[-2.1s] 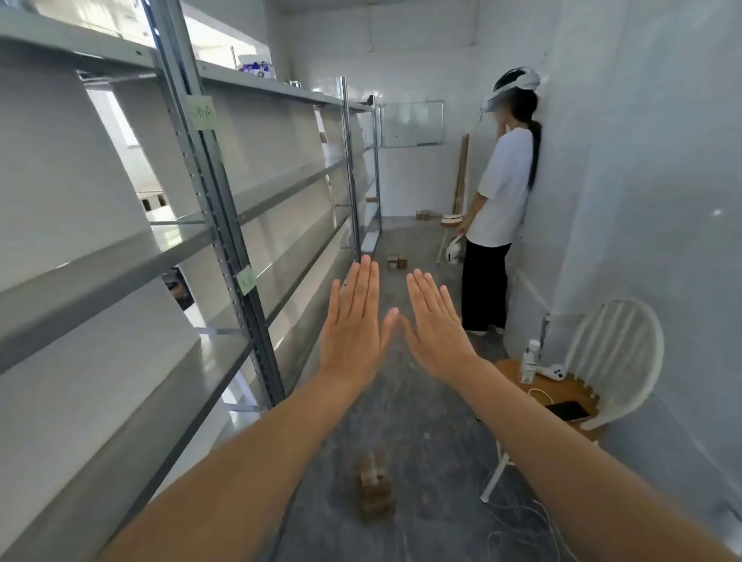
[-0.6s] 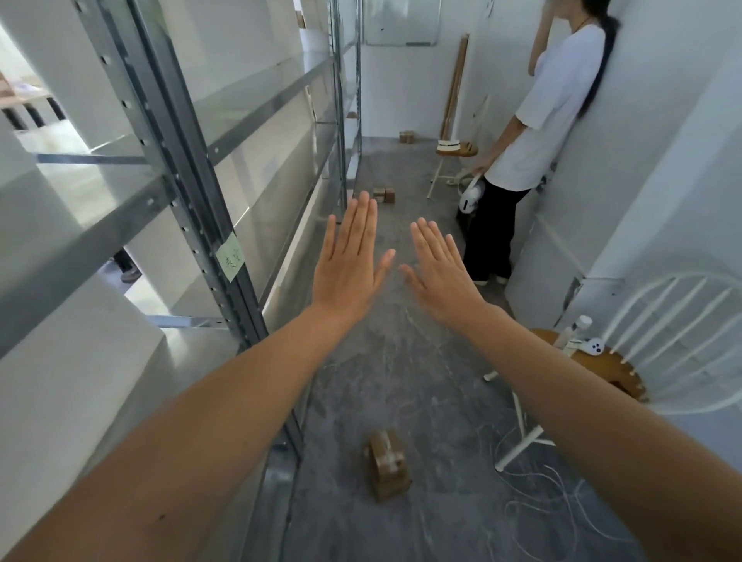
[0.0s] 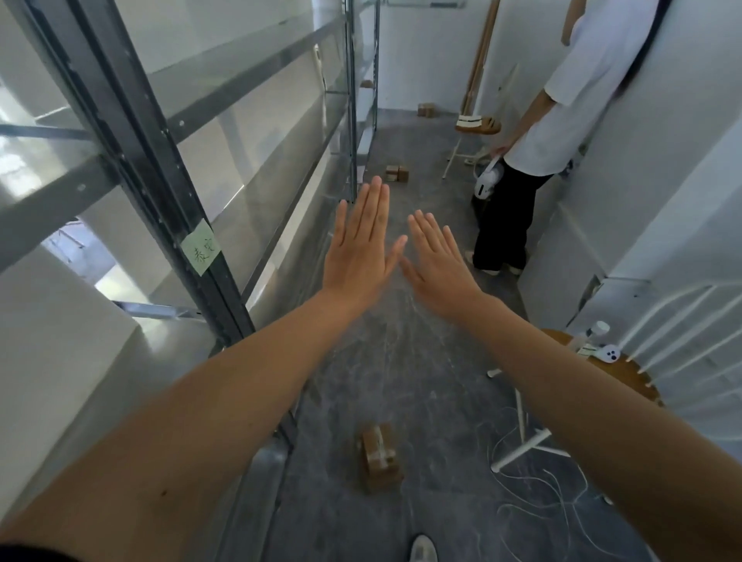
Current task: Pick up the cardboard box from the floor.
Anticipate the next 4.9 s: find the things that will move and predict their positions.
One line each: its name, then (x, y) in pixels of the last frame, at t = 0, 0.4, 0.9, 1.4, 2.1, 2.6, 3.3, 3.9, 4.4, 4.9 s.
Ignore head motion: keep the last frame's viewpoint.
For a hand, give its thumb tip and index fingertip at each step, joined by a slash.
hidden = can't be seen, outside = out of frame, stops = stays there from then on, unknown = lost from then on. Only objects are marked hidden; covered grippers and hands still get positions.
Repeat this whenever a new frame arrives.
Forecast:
small taped cardboard box with red print and green note: (378, 450) (378, 450) (378, 450) (378, 450) (378, 450) (379, 448) (379, 437) (374, 375) (353, 287) (342, 209)
left hand: (401, 234)/(378, 188) (441, 218)/(417, 181) (415, 250)/(392, 221) (388, 296)/(366, 281) (350, 439)/(346, 445) (354, 450)/(364, 453) (358, 440)/(374, 444) (356, 381)/(372, 383) (331, 310)/(343, 308) (293, 226)/(298, 231)
right hand: (403, 253)/(415, 215) (431, 238)/(438, 204) (416, 271)/(418, 245) (393, 316)/(394, 294) (402, 414)/(408, 406) (386, 439)/(392, 440) (387, 422)/(385, 427) (386, 359)/(380, 365) (380, 265)/(368, 262) (391, 178)/(378, 159)

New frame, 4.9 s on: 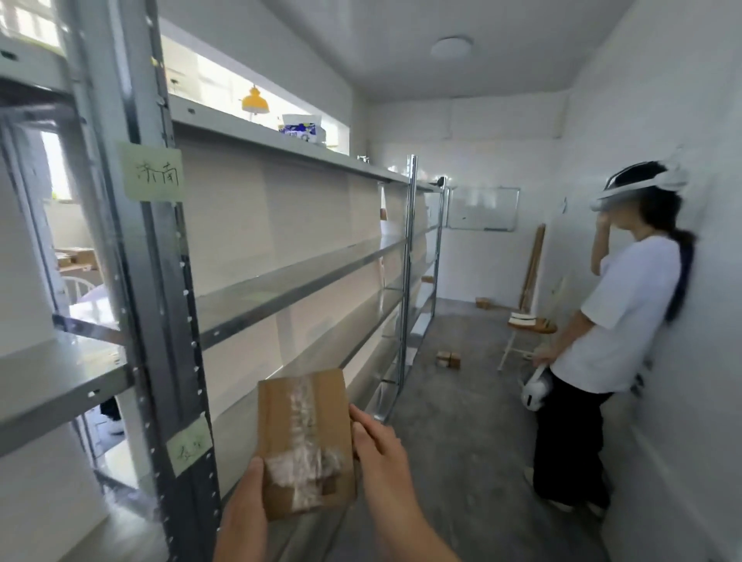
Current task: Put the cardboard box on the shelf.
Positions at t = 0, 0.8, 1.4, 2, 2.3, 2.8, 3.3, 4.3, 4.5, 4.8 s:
small taped cardboard box with red print and green note: (306, 443) (215, 474) (108, 510) (106, 513) (139, 513) (116, 511) (36, 545) outside (5, 550) outside
left hand: (261, 448)/(273, 449) (162, 505)/(189, 465) (18, 552)/(30, 498) outside/(23, 483) outside/(55, 480) outside/(52, 503) outside outside outside outside
right hand: (357, 418)/(344, 400) (283, 453)/(258, 459) (196, 485)/(201, 461) (227, 456)/(193, 464) (243, 454)/(216, 464) (216, 466)/(193, 464) (135, 497)/(111, 518) (90, 485)/(75, 503) (92, 485)/(92, 473) (91, 489)/(73, 514)

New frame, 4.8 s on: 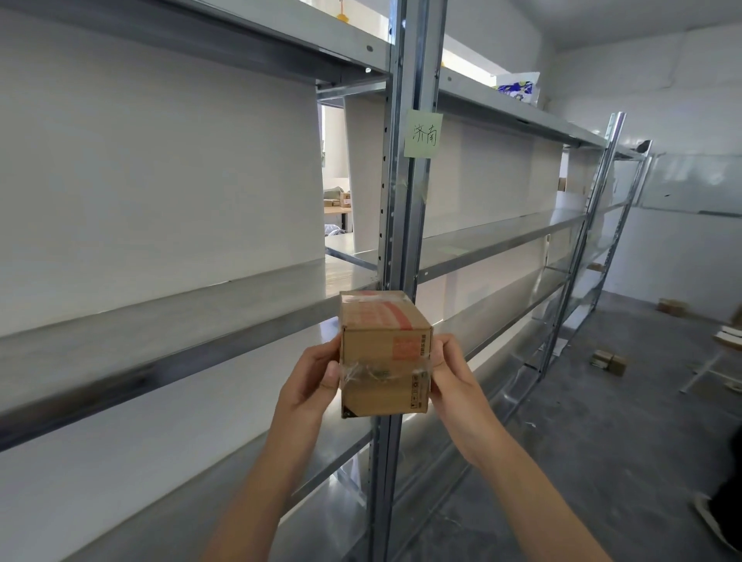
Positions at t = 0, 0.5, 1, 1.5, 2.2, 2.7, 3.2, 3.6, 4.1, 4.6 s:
small taped cardboard box with red print and green note: (385, 355) (369, 358) (364, 360) (375, 352) (399, 344) (406, 333) (398, 328) (395, 311) (377, 325) (351, 325)
left hand: (338, 363)/(351, 348) (318, 351)/(332, 373) (336, 370)/(329, 384) (331, 374)/(349, 369) (386, 396)/(355, 340) (399, 400)/(371, 333) (370, 361)/(347, 310) (341, 326)/(335, 313) (295, 327)/(323, 307) (274, 346)/(280, 318)
right hand: (426, 342)/(409, 355) (411, 356)/(398, 347) (404, 371)/(396, 344) (401, 374)/(401, 340) (439, 357)/(437, 326) (457, 328)/(456, 296) (434, 352)/(448, 302) (435, 342)/(442, 296) (437, 342)/(430, 329) (407, 329)/(401, 306)

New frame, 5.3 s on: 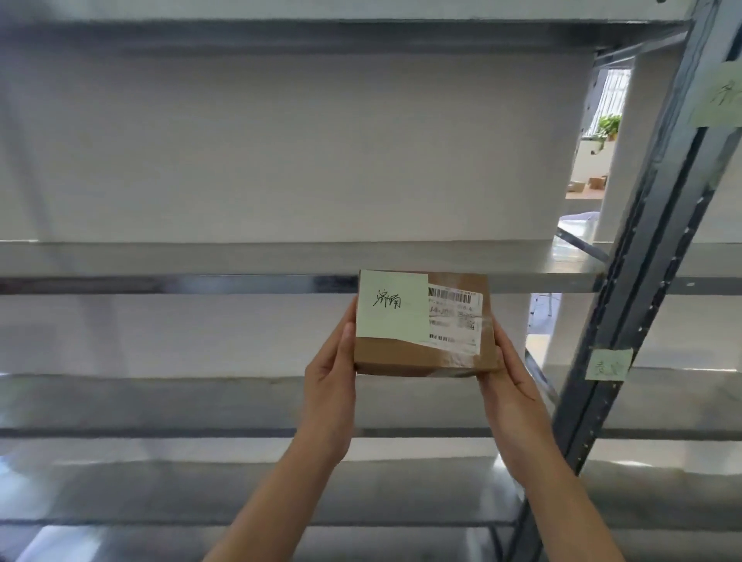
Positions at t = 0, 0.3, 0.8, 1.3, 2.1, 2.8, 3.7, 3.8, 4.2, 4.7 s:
small taped cardboard box with red print and green note: (424, 323) (346, 332) (45, 354) outside outside outside outside outside outside outside
left hand: (354, 324)/(363, 299) (271, 342)/(287, 313) outside outside outside outside outside outside outside outside
right hand: (489, 341)/(483, 309) (416, 344)/(406, 311) (160, 341)/(145, 311) outside outside outside outside outside outside outside

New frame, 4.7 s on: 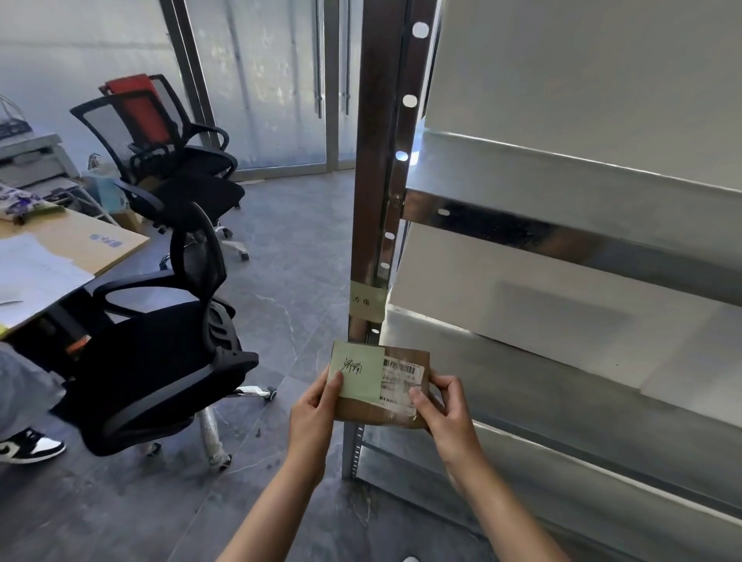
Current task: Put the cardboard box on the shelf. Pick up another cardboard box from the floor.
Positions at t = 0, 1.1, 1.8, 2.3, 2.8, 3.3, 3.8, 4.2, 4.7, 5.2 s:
small taped cardboard box with red print and green note: (378, 385) (462, 363) (464, 350) (465, 348) (463, 355) (463, 355) (463, 355) hidden hidden hidden
left hand: (341, 373)/(345, 366) (420, 347)/(429, 348) (429, 332)/(440, 341) (428, 327)/(440, 332) (467, 333)/(454, 299) (625, 424)/(611, 347) outside unknown
right hand: (412, 394)/(421, 385) (494, 374)/(502, 369) (493, 353)/(500, 353) (493, 349)/(499, 349) (522, 354)/(543, 330) (704, 442)/outside outside unknown

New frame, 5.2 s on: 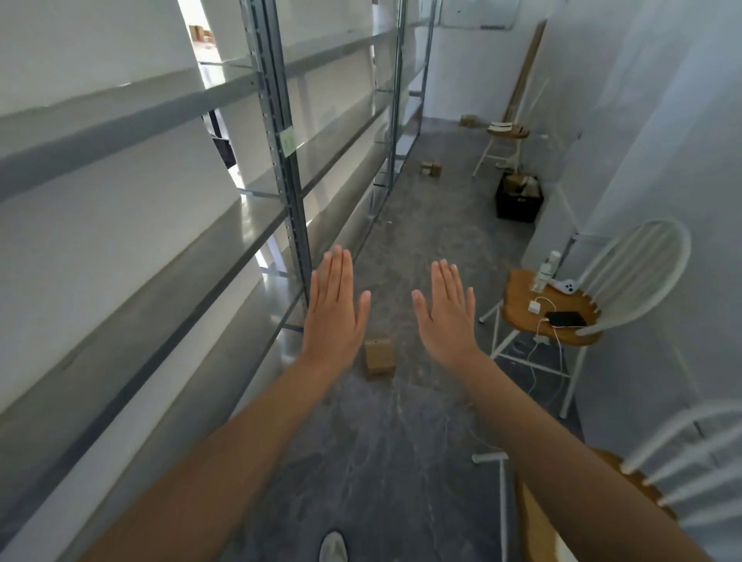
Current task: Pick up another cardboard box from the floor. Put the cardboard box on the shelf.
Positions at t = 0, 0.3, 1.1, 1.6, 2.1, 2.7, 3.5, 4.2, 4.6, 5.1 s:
plain cardboard box with a small hole: (379, 358) (379, 358) (379, 358) (379, 358) (379, 358) (379, 358) (379, 305) (374, 194) (356, 163) (324, 159)
left hand: (363, 290)/(341, 253) (352, 240)/(337, 212) (394, 188)/(381, 172) (385, 223)/(373, 214) (370, 294)/(361, 288) (363, 345)/(362, 352) (365, 302)/(361, 304) (357, 198)/(348, 195) (338, 172)/(334, 162) (308, 161)/(300, 159)
right hand: (420, 289)/(440, 261) (397, 244)/(414, 224) (419, 195)/(426, 188) (409, 225)/(413, 221) (407, 291)/(409, 288) (400, 343)/(401, 351) (397, 302)/(393, 311) (396, 195)/(394, 198) (380, 158)/(372, 165) (352, 162)/(342, 164)

